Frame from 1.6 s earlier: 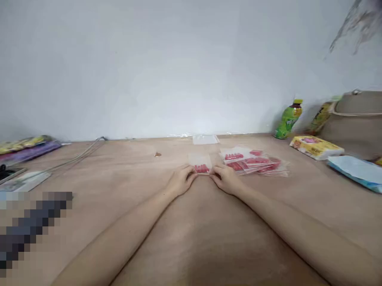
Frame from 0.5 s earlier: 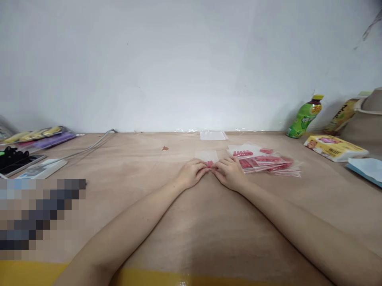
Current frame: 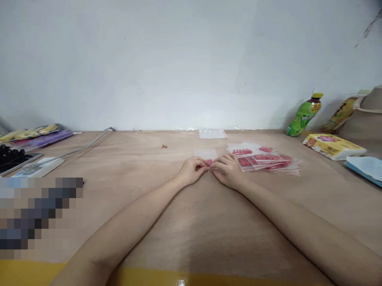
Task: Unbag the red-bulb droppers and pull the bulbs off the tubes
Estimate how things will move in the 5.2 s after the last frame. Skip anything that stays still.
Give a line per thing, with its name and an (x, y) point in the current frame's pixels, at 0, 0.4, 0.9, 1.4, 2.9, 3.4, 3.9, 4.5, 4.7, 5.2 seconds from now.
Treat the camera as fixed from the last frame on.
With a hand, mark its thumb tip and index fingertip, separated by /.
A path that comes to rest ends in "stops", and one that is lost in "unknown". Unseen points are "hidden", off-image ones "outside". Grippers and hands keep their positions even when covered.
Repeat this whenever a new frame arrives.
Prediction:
clear zip bag: (207, 157) (205, 157) (205, 157) (202, 156) (204, 167) (204, 167) (203, 168) (192, 164) (189, 160) (190, 160)
bunch of red-bulb droppers: hidden hidden hidden hidden hidden (208, 166) (213, 166) (221, 154) (226, 149) (219, 158)
left hand: (208, 168)/(209, 170) (207, 168)/(206, 170) (206, 168)/(207, 170) (202, 165)/(204, 169) (201, 171)/(198, 164) (202, 172)/(200, 160) (201, 171)/(198, 162) (179, 164)/(185, 155) (177, 158)/(181, 153) (185, 161)/(186, 157)
right hand: (213, 168)/(211, 170) (211, 167)/(210, 169) (209, 168)/(207, 171) (205, 170)/(205, 172) (209, 168)/(210, 163) (208, 169)/(210, 164) (209, 170)/(212, 166) (220, 155)/(221, 154) (227, 150)/(224, 149) (216, 168)/(217, 167)

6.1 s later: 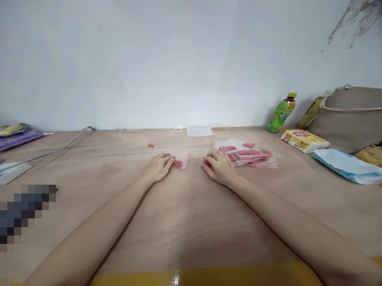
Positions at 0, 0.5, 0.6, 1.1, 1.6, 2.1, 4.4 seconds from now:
clear zip bag: (180, 160) (179, 164) (180, 165) (179, 167) (179, 166) (180, 167) (137, 162)
bunch of red-bulb droppers: (177, 163) (179, 167) (179, 167) (181, 169) (184, 168) (188, 160) (197, 160)
left hand: (173, 159)/(176, 159) (176, 169)/(179, 161) (175, 168)/(178, 161) (175, 168)/(177, 157) (176, 169)/(176, 155) (174, 170)/(176, 155) (128, 167)/(136, 160)
right hand: (204, 164)/(203, 161) (191, 168)/(188, 165) (191, 168)/(188, 166) (177, 173)/(182, 172) (178, 173)/(185, 171) (184, 163)/(185, 161) (232, 153)/(227, 149)

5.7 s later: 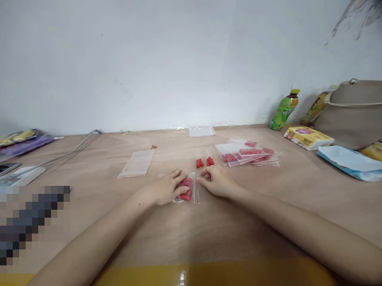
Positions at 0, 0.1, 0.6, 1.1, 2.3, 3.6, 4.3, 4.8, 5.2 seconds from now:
clear zip bag: (184, 188) (183, 188) (177, 194) (181, 192) (182, 197) (184, 201) (198, 190) stops
left hand: (188, 188)/(187, 175) (188, 188)/(186, 175) (194, 183)/(203, 177) (190, 176)/(197, 171) (191, 183)/(193, 188) (183, 171)/(179, 177) (190, 182)/(191, 179) (192, 182)/(190, 180) (192, 183)/(194, 183)
right hand: (199, 178)/(202, 178) (199, 180)/(200, 179) (194, 196)/(196, 193) (195, 193)/(195, 193) (203, 188)/(198, 186) (204, 181)/(202, 180) (207, 187)/(205, 184) stops

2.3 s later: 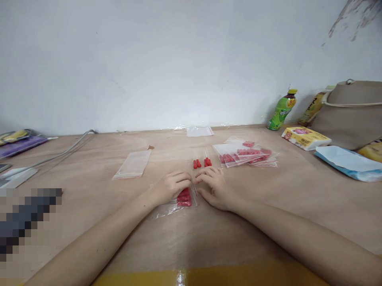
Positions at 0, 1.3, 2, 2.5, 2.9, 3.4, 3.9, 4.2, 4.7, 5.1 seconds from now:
clear zip bag: (178, 199) (180, 203) (195, 191) (196, 191) (197, 192) (196, 190) stops
bunch of red-bulb droppers: hidden hidden (190, 183) (190, 182) (189, 182) (182, 177) (150, 156) (174, 153) (186, 159) (183, 162)
left hand: (188, 184)/(190, 189) (179, 172)/(175, 178) (187, 183)/(188, 180) (189, 183)/(187, 181) (189, 185)/(191, 184) (180, 178)/(182, 176) (150, 153)/(148, 155) (172, 155)/(172, 155) (191, 167)/(190, 162) (183, 169)/(182, 164)
right hand: (200, 189)/(195, 187) (201, 182)/(199, 181) (204, 188)/(202, 185) stops

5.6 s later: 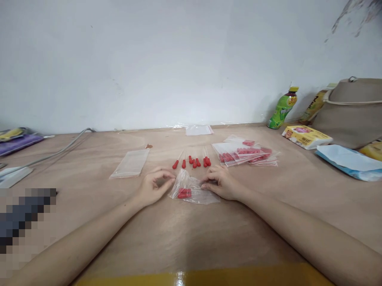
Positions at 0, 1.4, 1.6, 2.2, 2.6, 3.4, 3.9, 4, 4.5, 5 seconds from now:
clear zip bag: (193, 188) (189, 190) (189, 191) (188, 189) (188, 189) (187, 187) (188, 189) (188, 189) (187, 190) (131, 153)
bunch of red-bulb droppers: (189, 194) (179, 190) (173, 186) (153, 153) (172, 162) (175, 160) stops
left hand: (174, 179)/(176, 178) (173, 196)/(178, 192) (168, 190)/(174, 185) (153, 157)/(156, 152) (173, 169)/(174, 161) (171, 165)/(172, 161) (180, 207)/(186, 182) (180, 207)/(186, 182) (177, 195)/(171, 189) (126, 156)/(122, 157)
right hand: (202, 187)/(202, 185) (200, 195)/(204, 188) (200, 195)/(204, 188) (201, 194)/(204, 188) (200, 195)/(203, 188) (201, 197)/(198, 187) (202, 206)/(190, 185) (203, 209)/(190, 185) (214, 166)/(210, 163) (247, 155)/(241, 151)

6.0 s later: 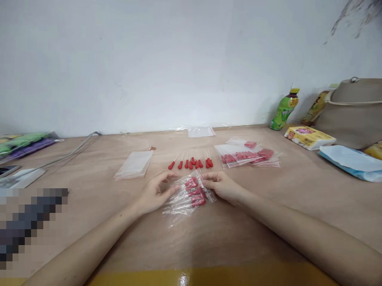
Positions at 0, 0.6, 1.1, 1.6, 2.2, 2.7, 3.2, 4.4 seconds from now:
clear zip bag: (188, 197) (184, 211) (183, 212) (184, 212) (186, 211) (182, 200) (198, 190) (196, 191)
left hand: (177, 185)/(179, 176) (191, 189)/(200, 184) (191, 192)/(197, 193) (191, 189)/(192, 195) (191, 193)/(193, 199) (181, 185)/(188, 189) (181, 179)/(178, 185) (186, 185)/(185, 185)
right hand: (198, 182)/(196, 183) (197, 198)/(199, 181) (193, 199)/(201, 182) (196, 198)/(196, 193) (201, 196)/(198, 201) (206, 191)/(203, 196) (202, 197)/(203, 186) (202, 201)/(203, 188)

